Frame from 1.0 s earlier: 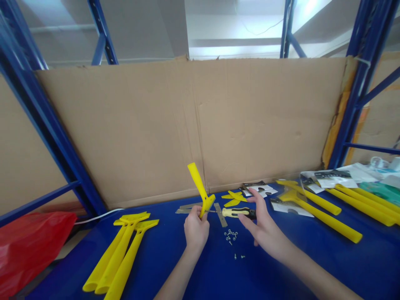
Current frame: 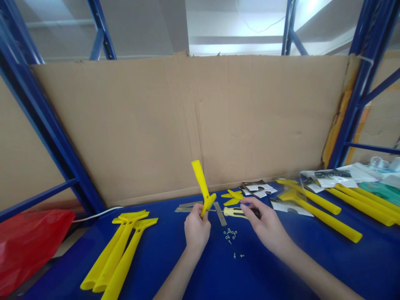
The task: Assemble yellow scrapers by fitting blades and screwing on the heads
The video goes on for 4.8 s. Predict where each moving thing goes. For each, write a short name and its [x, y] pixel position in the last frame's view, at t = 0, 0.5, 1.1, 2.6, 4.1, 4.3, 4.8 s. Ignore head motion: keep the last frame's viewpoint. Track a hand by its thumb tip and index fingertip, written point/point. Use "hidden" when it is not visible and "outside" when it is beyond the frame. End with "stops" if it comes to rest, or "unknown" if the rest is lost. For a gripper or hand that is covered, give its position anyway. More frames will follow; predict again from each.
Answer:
yellow scraper with blade: [203, 184] [199, 184] [200, 185] [205, 182] [245, 211] [243, 215] [243, 217]
cream and black screwdriver: [234, 212] [233, 213] [233, 214] [235, 218] [255, 200] [252, 203] [250, 204]
left hand: [203, 213]/[205, 211] [202, 213]/[205, 211] [202, 213]/[204, 211] [200, 207]/[202, 205] [222, 234]/[223, 233] [221, 237]/[223, 235] [218, 223]/[216, 223]
right hand: [243, 207]/[239, 204] [241, 207]/[242, 198] [242, 209]/[242, 197] [242, 208]/[242, 222] [250, 210]/[242, 203] [248, 213]/[240, 206] [246, 215]/[239, 208]

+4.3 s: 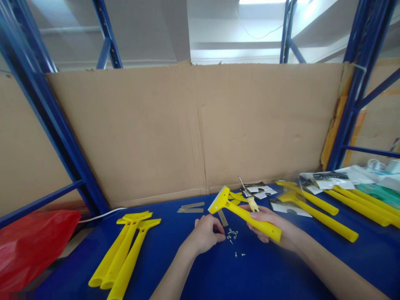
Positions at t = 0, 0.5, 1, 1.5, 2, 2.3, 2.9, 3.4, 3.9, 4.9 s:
yellow scraper with blade: [244, 215] [244, 217] [241, 231] [241, 235] [244, 226] [244, 223] [197, 193] [201, 195] [205, 195] [208, 194]
cream and black screwdriver: [252, 203] [251, 205] [247, 216] [247, 219] [248, 210] [247, 206] [237, 240] [239, 223] [228, 201] [229, 202]
left hand: [223, 237]/[225, 235] [220, 224]/[218, 223] [220, 208]/[216, 207] [217, 214]/[212, 206] [220, 208]/[223, 207] [216, 219]/[225, 206] [213, 210]/[212, 206] [218, 211]/[217, 208] [223, 216]/[223, 211] [223, 217]/[224, 211]
right hand: [249, 213]/[241, 206] [247, 215]/[240, 208] [245, 232]/[237, 220] [246, 238]/[237, 223] [246, 219]/[238, 216] [246, 210]/[236, 215] [240, 256]/[243, 254] [235, 234]/[238, 237] [219, 209]/[220, 208] [223, 209]/[227, 207]

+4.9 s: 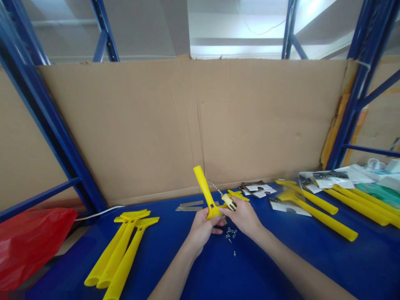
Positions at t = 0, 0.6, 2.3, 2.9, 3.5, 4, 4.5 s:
yellow scraper with blade: [207, 193] [197, 191] [200, 191] [199, 191] [202, 191] stops
cream and black screwdriver: [228, 201] [241, 216] [239, 211] stops
left hand: [222, 216]/[223, 210] [211, 209]/[211, 204] [211, 213]/[211, 206] [212, 212]/[210, 205] [208, 213]/[210, 206] stops
right hand: [222, 208]/[226, 206] [244, 222]/[242, 218] [250, 205]/[252, 194] [248, 206]/[250, 195] [248, 207]/[248, 195] [248, 206]/[250, 194] [250, 203]/[253, 194]

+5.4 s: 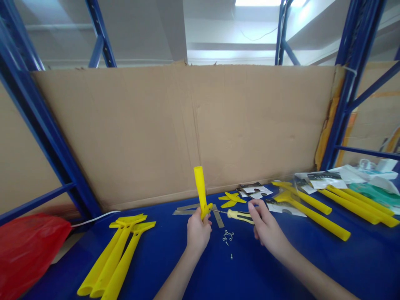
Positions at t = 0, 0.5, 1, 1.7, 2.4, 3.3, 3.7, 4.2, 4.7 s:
right hand: [246, 205]/[247, 203] [245, 207]/[245, 202] [242, 209]/[246, 197] [242, 212]/[245, 198] [245, 210]/[242, 203] [243, 214]/[242, 219] [238, 226]/[234, 219] [239, 218]/[238, 213] [247, 210]/[242, 217]

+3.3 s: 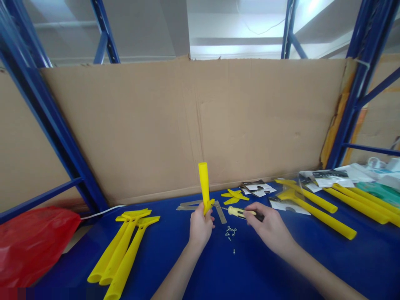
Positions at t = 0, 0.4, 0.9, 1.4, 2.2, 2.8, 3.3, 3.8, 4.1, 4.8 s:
yellow scraper with blade: [206, 190] [202, 190] [206, 189] [212, 190] [230, 207] [282, 180] [292, 184] [294, 196] [288, 197] [288, 197]
cream and black screwdriver: [238, 212] [237, 217] [239, 214] [243, 213] [265, 204] [319, 184] [324, 193] [341, 198] [304, 189] [259, 212]
yellow scraper handle: [129, 253] [129, 253] [129, 253] [129, 253] [129, 253] [130, 253] [130, 254] [133, 261] [162, 213] [186, 231]
left hand: [209, 211]/[211, 205] [207, 211]/[209, 204] [210, 211]/[211, 205] [212, 211]/[215, 204] [196, 210]/[205, 194] [165, 217]/[165, 213] [165, 215]/[168, 212] [157, 216]/[160, 215] [165, 214]/[169, 206] [194, 202]/[193, 197]
right hand: [246, 210]/[245, 216] [241, 222]/[237, 215] [241, 215]/[241, 209] [250, 207]/[245, 213] [252, 206]/[250, 204] [302, 182]/[306, 181] [312, 184]/[311, 187] [336, 185]/[347, 188] [286, 182]/[294, 193] [257, 211]/[259, 210]

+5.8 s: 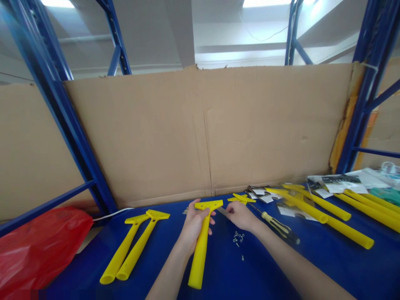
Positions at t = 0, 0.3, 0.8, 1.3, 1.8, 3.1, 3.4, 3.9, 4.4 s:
yellow scraper handle: [202, 239] [204, 241] [203, 246] [212, 245] [221, 248] [220, 249] [218, 248] [221, 248] [222, 247]
flat metal blade: [225, 213] [229, 199] [227, 195] [220, 199] [217, 205] [219, 205] [218, 202] stops
left hand: [211, 205]/[200, 198] [213, 209]/[197, 197] [209, 205]/[220, 203] [221, 207]/[222, 207] [230, 212]/[230, 212] [214, 201]/[215, 204] [212, 201]/[213, 203] stops
right hand: [229, 214]/[226, 217] [232, 202]/[229, 204] [230, 202]/[229, 205] [227, 204]/[225, 202] [225, 207]/[222, 207] [225, 207]/[224, 211] [225, 205]/[227, 212] [227, 202]/[225, 206] [229, 202]/[225, 201]

